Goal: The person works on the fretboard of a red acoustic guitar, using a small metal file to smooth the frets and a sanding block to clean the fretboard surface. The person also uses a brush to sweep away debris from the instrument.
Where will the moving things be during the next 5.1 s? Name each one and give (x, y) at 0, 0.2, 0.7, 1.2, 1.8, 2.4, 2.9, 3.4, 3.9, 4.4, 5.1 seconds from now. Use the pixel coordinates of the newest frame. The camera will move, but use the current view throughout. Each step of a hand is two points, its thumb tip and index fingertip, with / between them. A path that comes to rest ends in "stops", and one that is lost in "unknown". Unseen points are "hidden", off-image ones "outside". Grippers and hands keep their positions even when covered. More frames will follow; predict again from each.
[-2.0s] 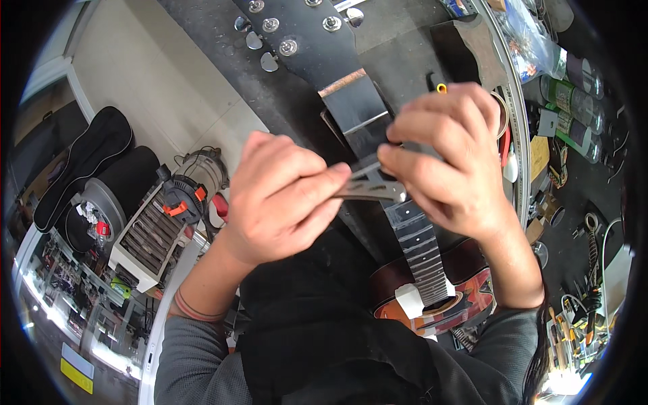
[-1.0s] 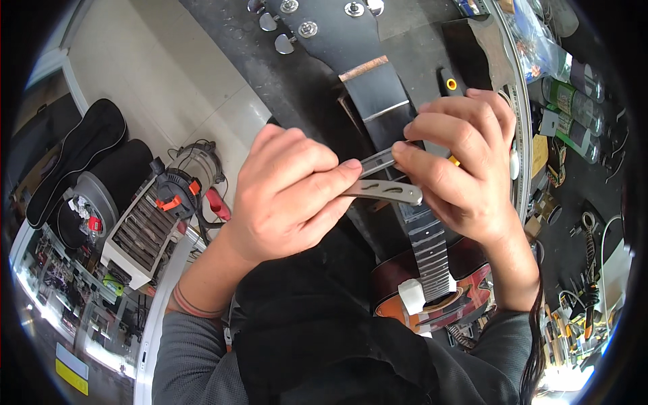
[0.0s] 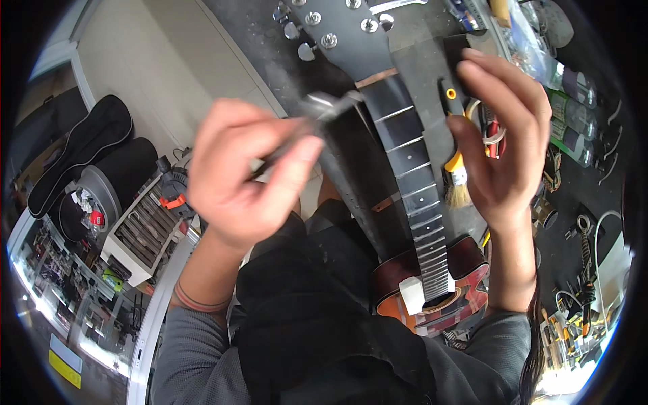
folding metal razor-like tool: (316, 113) (213, 114) (311, 317) (178, 375) outside (460, 329) (453, 297) hidden hidden hidden hidden
yellow and black paintbrush: (456, 152) (456, 152) (456, 152) (456, 152) (456, 152) (456, 152) (456, 152) (456, 152) (456, 152) (452, 132) (597, 303)
left hand: (312, 143)/(293, 133) (232, 134)/(219, 135) (304, 324)/(294, 322) (179, 392)/(189, 389) outside (370, 354)/(400, 348) (360, 315)/(379, 295) (367, 307)/(384, 285) (419, 105)/(432, 89) (424, 84)/(429, 74) (595, 124)/(561, 86)
right hand: (457, 118)/(459, 79) (494, 139)/(524, 102) (340, 332)/(352, 331) (247, 373)/(251, 366) outside/(271, 404) (453, 331)/(450, 329) (458, 296)/(455, 295) (489, 307)/(487, 301) (443, 333)/(441, 328) (401, 344)/(398, 339) (411, 279)/(427, 273)

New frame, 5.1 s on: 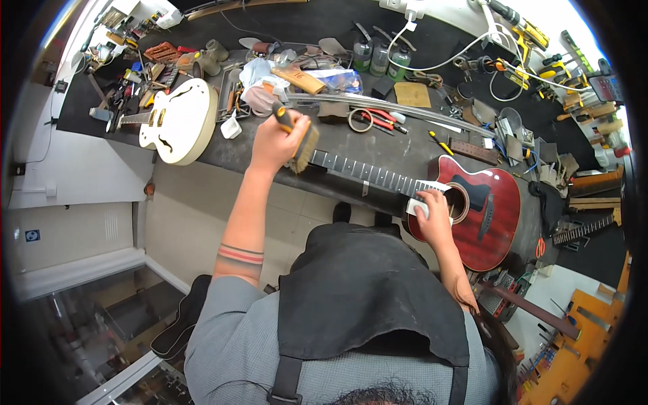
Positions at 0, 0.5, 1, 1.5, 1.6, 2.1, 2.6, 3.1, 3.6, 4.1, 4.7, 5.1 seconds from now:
yellow and black paintbrush: (296, 137) (311, 162) (303, 155) (311, 178) (304, 174) (303, 163) (299, 182) (292, 154) (305, 174) (312, 172) (298, 203) (237, 183)
left hand: (300, 117)/(298, 120) (309, 151)/(307, 150) (305, 149)/(307, 147) (309, 161)/(307, 164) (304, 159)/(303, 163) (307, 163)/(307, 156) (306, 175)/(303, 168) (299, 159)/(296, 149) (310, 177)/(308, 171) (318, 164)/(320, 161) (308, 195)/(307, 196) (247, 182)/(240, 176)
right hand: (419, 209)/(421, 197) (409, 220)/(411, 191) stops

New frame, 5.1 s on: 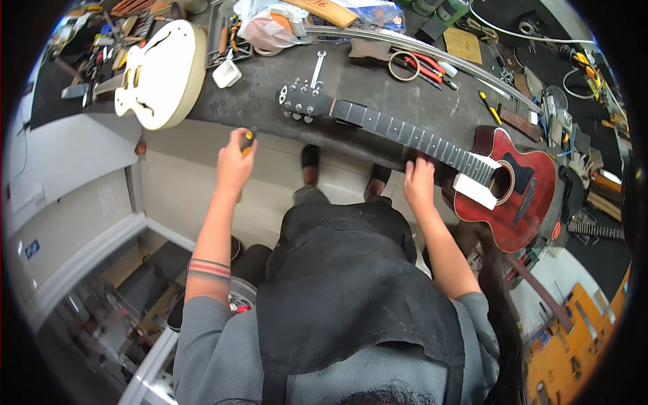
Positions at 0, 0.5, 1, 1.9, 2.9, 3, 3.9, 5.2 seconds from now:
yellow and black paintbrush: (244, 152) (245, 111) (244, 107) (242, 108) hidden hidden (242, 109) (238, 112)
red acoustic guitar: (479, 170) (479, 172) (484, 174) (478, 172) (489, 177) (490, 178) (483, 176) (475, 172)
left hand: (255, 143)/(245, 136) (262, 107)/(247, 99) (260, 101)/(243, 93) (257, 101)/(243, 91) unknown
right hand: (411, 166)/(416, 151) (431, 150)/(438, 142) (438, 153)/(448, 143) (431, 152)/(443, 144) (439, 157)/(450, 147) (439, 160)/(449, 149) (434, 156)/(445, 145) (427, 148)/(439, 145)

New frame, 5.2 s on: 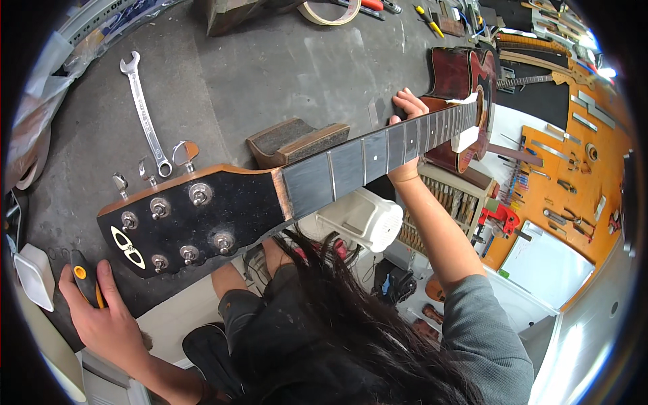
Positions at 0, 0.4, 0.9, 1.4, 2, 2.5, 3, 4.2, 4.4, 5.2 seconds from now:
yellow and black paintbrush: (94, 294) (91, 292) (88, 290) (88, 289) (89, 287) (92, 272) (80, 271) (70, 287) stops
red acoustic guitar: (463, 117) (465, 116) (463, 116) (463, 117) (463, 117) (463, 115) (451, 110) (470, 115) stops
right hand: (389, 115)/(394, 99) (384, 119)/(393, 98) (382, 121)/(389, 99) (378, 122)/(388, 101) (377, 121)/(387, 100) (372, 118)/(376, 99) (355, 117)/(362, 96) (379, 155)/(372, 131) (425, 160)/(411, 150) (470, 42)/(464, 32)

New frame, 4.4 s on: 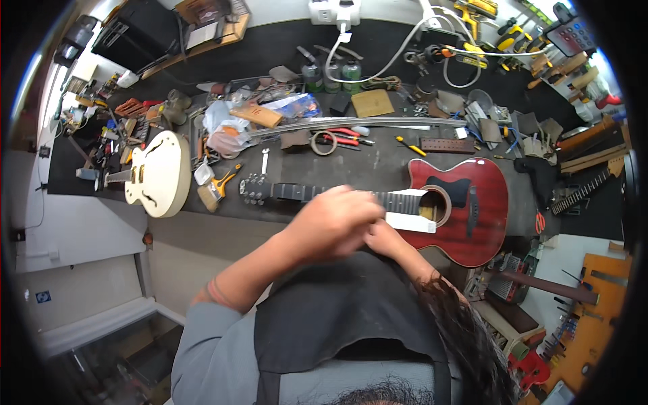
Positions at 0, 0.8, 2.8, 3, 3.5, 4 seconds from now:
gray and yellow sanding block: hidden hidden (533, 126) (535, 127) (538, 129) (553, 136)
left hand: (370, 230)/(376, 225) (309, 245)/(308, 240) (344, 276)/(337, 273) (350, 274)/(343, 270) (349, 280)/(343, 276) (376, 263)/(368, 262)
right hand: (362, 224)/(356, 217) (440, 153)/(438, 146) (529, 140)/(527, 131) (533, 139)/(532, 132) (534, 136)/(532, 133) (548, 155)/(551, 143)

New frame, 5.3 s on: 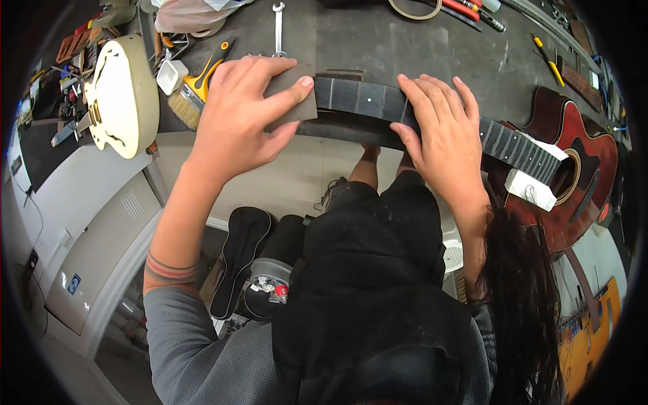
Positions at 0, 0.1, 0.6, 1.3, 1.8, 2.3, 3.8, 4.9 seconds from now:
gray and yellow sanding block: (291, 95) (325, 105) (316, 101) (282, 115) (372, 119) (344, 102) (378, 160) (307, 167)
left hand: (287, 124)/(318, 88) (301, 130)/(335, 94) (300, 128)/(335, 95) (299, 135)/(278, 86) (390, 128)/(357, 94) (373, 110)/(336, 84) (406, 177)/(366, 135) (334, 181)/(305, 151)
right hand: (399, 124)/(402, 77) (397, 124)/(400, 78) (398, 125)/(401, 78) (399, 124)/(402, 77) (422, 130)/(405, 84) (427, 130)/(408, 85) (425, 127)/(398, 84) (406, 109)/(361, 66)

